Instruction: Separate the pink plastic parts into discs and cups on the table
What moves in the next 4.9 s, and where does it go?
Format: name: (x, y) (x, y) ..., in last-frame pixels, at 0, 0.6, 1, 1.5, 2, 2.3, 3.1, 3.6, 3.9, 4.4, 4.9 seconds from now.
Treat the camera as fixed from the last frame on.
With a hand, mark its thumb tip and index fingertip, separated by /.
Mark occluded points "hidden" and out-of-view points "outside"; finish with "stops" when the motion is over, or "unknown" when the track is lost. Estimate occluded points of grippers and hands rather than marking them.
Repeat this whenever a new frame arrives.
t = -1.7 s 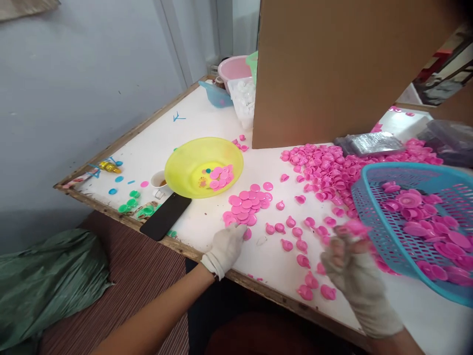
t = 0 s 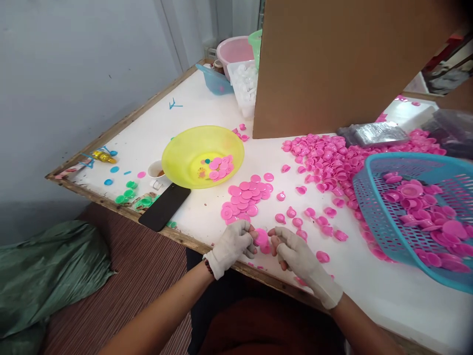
pink plastic disc: (261, 238) (266, 249) (266, 247) (373, 206) hidden hidden hidden hidden hidden hidden hidden
pink plastic cup: (266, 248) (267, 257) (268, 253) (379, 211) hidden hidden hidden hidden hidden hidden hidden
pink plastic disc: hidden hidden hidden hidden (241, 218) (254, 233) (263, 243) (262, 245) (262, 246) (383, 215) hidden
pink plastic cup: (280, 219) (280, 219) (280, 219) (280, 219) (270, 227) (275, 230) (269, 242) (263, 253) (264, 252) (390, 217) hidden
pink plastic disc: hidden hidden hidden hidden hidden hidden (231, 222) (231, 222) (231, 222) (231, 220) (242, 227)
pink plastic cup: (287, 234) (287, 234) (287, 234) (287, 234) (287, 234) (287, 234) (287, 234) (287, 234) (287, 234) (287, 234) (275, 244)
left hand: (260, 233)/(255, 235) (268, 248)/(265, 246) (266, 251)/(264, 246) (247, 228)/(248, 226) (242, 222)/(243, 224) (251, 232)/(251, 234) (259, 238)/(258, 240) (263, 248)/(261, 246) (263, 251)/(261, 245) (232, 219)/(233, 216) (241, 228)/(241, 230)
right hand: (275, 243)/(272, 242) (269, 249)/(266, 247) (269, 248)/(265, 249) (348, 230)/(328, 217) (277, 249)/(272, 227) (282, 240)/(277, 228) (268, 241)/(269, 245) (264, 245)/(263, 247) (264, 246)/(261, 246) (344, 228)/(330, 220) (286, 262)/(280, 242)

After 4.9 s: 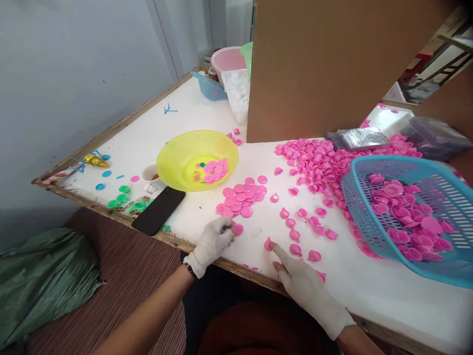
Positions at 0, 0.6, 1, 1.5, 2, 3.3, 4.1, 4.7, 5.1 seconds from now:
pink plastic disc: (237, 229) (270, 245) (270, 247) (367, 207) hidden hidden hidden hidden hidden
pink plastic cup: (269, 245) (272, 253) (271, 255) (373, 208) hidden hidden hidden hidden hidden
pink plastic disc: hidden (225, 220) (225, 220) (232, 223) (240, 226) (266, 253) (266, 253) hidden hidden
pink plastic cup: (296, 250) (296, 250) (296, 250) (296, 250) (274, 241) (268, 257) (268, 253) hidden hidden
pink plastic disc: hidden hidden hidden hidden hidden (224, 220) (224, 220) (224, 221) (266, 255)
pink plastic cup: hidden hidden hidden hidden hidden (296, 246) (296, 246) (295, 248) (273, 252)
left hand: (236, 229)/(236, 231) (272, 247)/(268, 244) (270, 248)/(267, 246) (234, 215)/(233, 212) (238, 224)/(235, 225) (265, 254)/(264, 254) (267, 257)/(265, 252) (223, 223)/(222, 220) (261, 251)/(260, 251)
right hand: (280, 261)/(274, 242) (272, 246)/(272, 246) (272, 249)/(272, 247) (347, 225)/(335, 220) (285, 252)/(275, 240) (268, 250)/(269, 256) (266, 251)/(268, 257) (312, 263)/(302, 248) (282, 262)/(274, 258)

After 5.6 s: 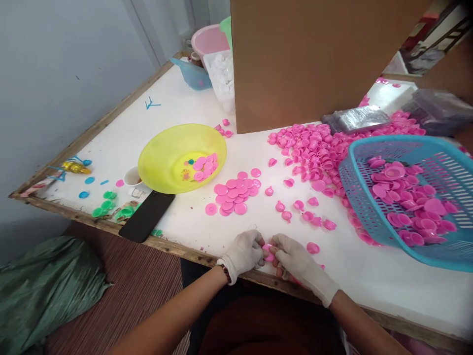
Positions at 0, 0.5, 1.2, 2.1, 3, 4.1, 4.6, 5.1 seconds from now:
pink plastic disc: (268, 248) (267, 248) (273, 241) hidden hidden hidden hidden hidden
pink plastic disc: hidden hidden hidden hidden (239, 209) (271, 223) stops
left hand: (266, 253)/(266, 248) (261, 251)/(262, 250) (262, 249)/(260, 243) (250, 237)/(250, 236) (238, 210)/(237, 209) (275, 226)/(268, 224) (269, 228)/(267, 223) (273, 229)/(268, 222)
right hand: (270, 248)/(272, 252) (270, 247)/(271, 252) (284, 239)/(284, 239) (370, 186)/(363, 171) (275, 229)/(268, 220) (274, 227)/(271, 225) (271, 225)/(271, 221) (270, 224)/(270, 223)

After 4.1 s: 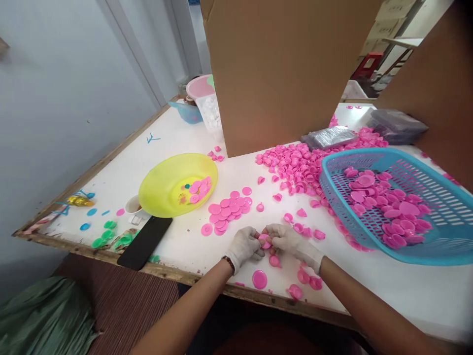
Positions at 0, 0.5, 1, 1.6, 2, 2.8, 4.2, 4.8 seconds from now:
pink plastic disc: (259, 279) (259, 279) (259, 279) (259, 278) (270, 253) (270, 256) hidden hidden
pink plastic cup: hidden hidden hidden hidden hidden hidden (266, 234) (256, 238)
left hand: (268, 240)/(262, 239) (263, 244)/(261, 238) (266, 244)/(262, 238) (256, 277)/(259, 273) (270, 247)/(267, 247) (277, 259)/(267, 255) (256, 228)/(256, 234) (260, 228)/(254, 232)
right hand: (267, 242)/(264, 240) (265, 240)/(265, 236) (264, 240)/(264, 238) (279, 262)/(282, 266) (273, 250)/(276, 256) (268, 259)/(267, 256) (264, 231)/(264, 235) (253, 232)/(257, 231)

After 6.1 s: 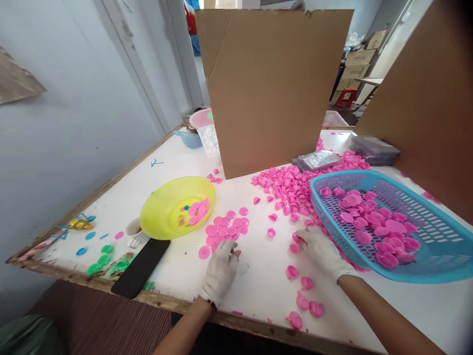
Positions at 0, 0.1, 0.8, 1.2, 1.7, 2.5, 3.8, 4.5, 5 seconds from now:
pink plastic disc: hidden hidden (234, 236) (246, 257) (246, 261) (257, 257) (348, 211) hidden hidden
pink plastic cup: hidden hidden hidden (297, 236) (259, 269) (259, 264) (354, 215) hidden hidden
pink plastic disc: hidden hidden hidden hidden hidden hidden hidden (245, 255) (262, 248)
pink plastic cup: hidden hidden hidden hidden (294, 248) (294, 248) (294, 248) (262, 257) (265, 255)
left hand: (235, 251)/(237, 247) (230, 237)/(232, 235) (228, 239)/(231, 242) (245, 268)/(248, 269) (245, 260)/(244, 262) (264, 254)/(255, 259) (245, 235)/(244, 234) (246, 252)/(244, 254) (266, 246)/(261, 250)
right hand: (307, 244)/(300, 243) (303, 239)/(298, 242) (272, 249)/(263, 243) (299, 242)/(298, 238) (263, 271)/(261, 273) (258, 261)/(259, 260) (334, 226)/(320, 224) (268, 255)/(267, 257) (263, 249)/(264, 249)

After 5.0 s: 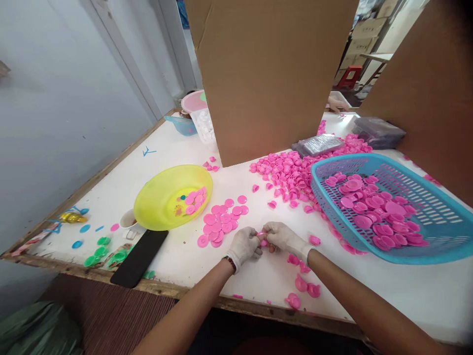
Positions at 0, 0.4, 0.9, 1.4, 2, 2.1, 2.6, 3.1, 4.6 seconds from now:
pink plastic disc: hidden hidden hidden (242, 210) (245, 232) (249, 230) (263, 229) (263, 229) hidden
left hand: (265, 234)/(260, 237) (266, 238)/(257, 236) (264, 243)/(257, 236) unknown
right hand: (262, 237)/(264, 237) (258, 239)/(261, 237) (259, 239)/(259, 238) (290, 205)/(285, 203) (265, 239)/(262, 231) (267, 233)/(262, 226) (263, 234)/(264, 234) (262, 230)/(263, 232) (302, 266)/(300, 270)

